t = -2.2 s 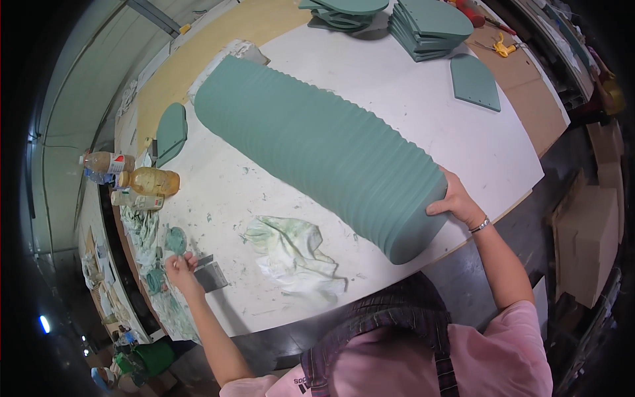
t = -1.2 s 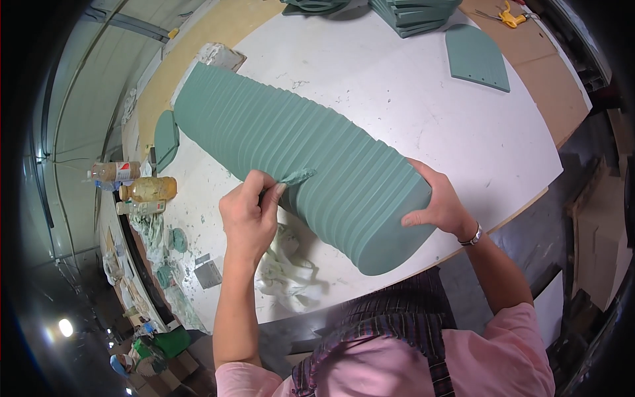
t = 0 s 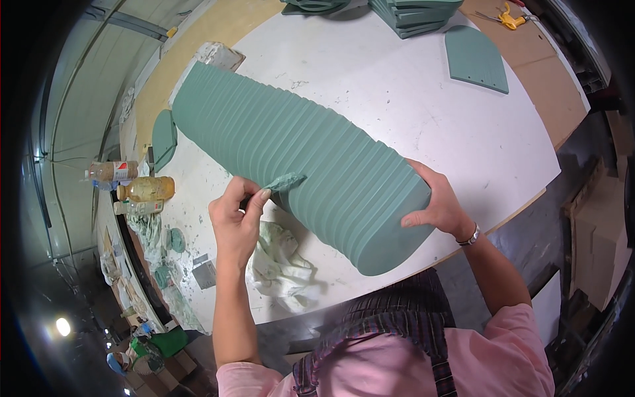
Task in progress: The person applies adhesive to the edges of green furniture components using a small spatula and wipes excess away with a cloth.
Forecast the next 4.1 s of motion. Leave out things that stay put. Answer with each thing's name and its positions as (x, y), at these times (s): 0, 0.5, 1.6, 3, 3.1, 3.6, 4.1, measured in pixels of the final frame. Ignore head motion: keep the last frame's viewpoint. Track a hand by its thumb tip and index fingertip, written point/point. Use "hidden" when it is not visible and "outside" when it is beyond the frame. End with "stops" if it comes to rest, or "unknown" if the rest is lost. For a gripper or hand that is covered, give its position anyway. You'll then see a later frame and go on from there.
small putty spatula: (277, 186) (276, 183) (286, 175) (301, 170) (303, 163) (301, 139) (318, 122)
left hand: (265, 189)/(257, 196) (269, 190)/(264, 184) (279, 180)/(276, 178) (295, 171)/(290, 173) (295, 165)/(290, 167) (290, 140)/(285, 144) (308, 125)/(301, 126)
right hand: (401, 224)/(400, 162) (401, 222)/(400, 162) (402, 222)/(399, 163) (400, 222)/(399, 160) (400, 222)/(400, 160) (394, 231)/(399, 162) (394, 236)/(400, 163)

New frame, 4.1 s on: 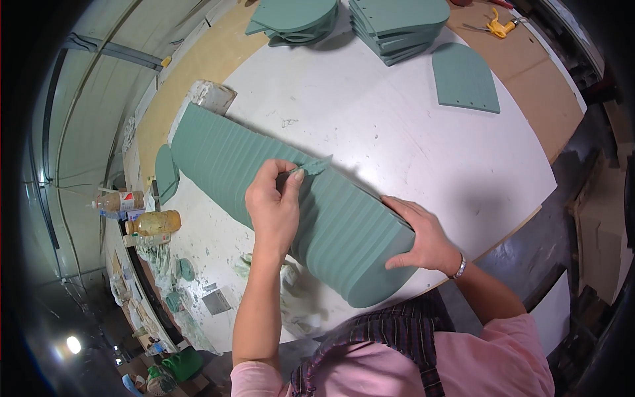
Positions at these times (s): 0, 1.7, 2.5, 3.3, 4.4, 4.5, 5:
small putty spatula: (306, 169) (257, 149) (257, 149) (247, 164) (229, 142) (219, 138) (221, 132)
long stack of green panels: (300, 198) (289, 193) (288, 191) (281, 185) stops
left hand: (297, 172)/(290, 174) (247, 156)/(243, 159) (248, 154)/(243, 157) (238, 170)/(234, 175) (222, 147)/(218, 150) (212, 144)/(209, 148) (214, 136)/(210, 139)

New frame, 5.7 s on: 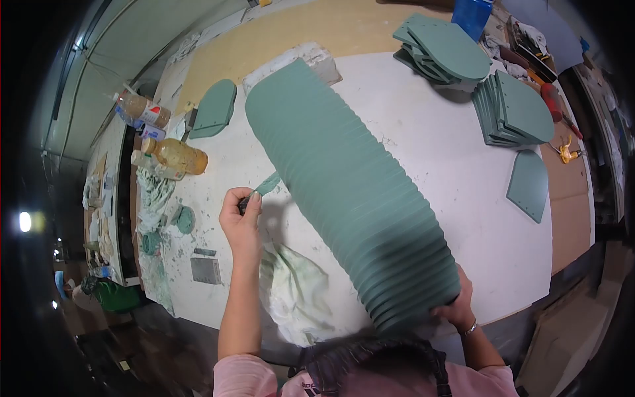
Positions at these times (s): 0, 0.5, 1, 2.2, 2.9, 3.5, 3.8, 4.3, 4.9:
small putty spatula: (263, 189) (285, 208) (294, 218) (288, 208) (280, 204) (276, 203) (275, 203) (176, 232) (175, 238)
long stack of green panels: (352, 189) (356, 190) (364, 183) (365, 182) (366, 181) (366, 180) (369, 177) (373, 171) (352, 180)
left hand: (258, 194)/(255, 195) (284, 208)/(280, 209) (294, 220)/(291, 222) (290, 207)/(286, 209) (283, 205)/(279, 206) (280, 204)/(277, 205) (277, 204)/(275, 207) (183, 230)/(184, 230) (186, 232)/(183, 231)
right hand: (429, 312)/(443, 260) (431, 308)/(442, 262) (435, 308)/(449, 267) (437, 307)/(450, 269) (437, 307)/(450, 268) (438, 306)/(453, 268) (440, 306)/(454, 268) (449, 305)/(466, 266) (437, 308)/(450, 270)

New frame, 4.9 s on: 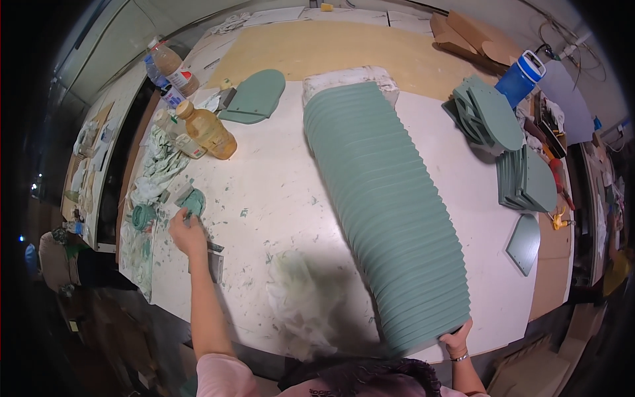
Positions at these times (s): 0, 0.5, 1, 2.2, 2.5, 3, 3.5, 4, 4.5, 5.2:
small putty spatula: (189, 210) (209, 226) stops
gray sanding block: (183, 193) (183, 193) (197, 172) (396, 152) (432, 143) (396, 134) (350, 148) (338, 170) (340, 200) (353, 150)
long stack of green panels: (392, 206) (407, 204) (400, 205) (397, 210) (396, 212) (394, 212) (396, 213) (400, 210) stops
left hand: (199, 207)/(196, 204) (183, 219)/(183, 215) (201, 185)/(194, 173) (374, 156)/(385, 144) (408, 140)/(422, 135) (373, 137)/(386, 125) (346, 156)/(338, 154) (345, 178)/(333, 180) (350, 204)/(338, 202) (354, 151)/(343, 157)

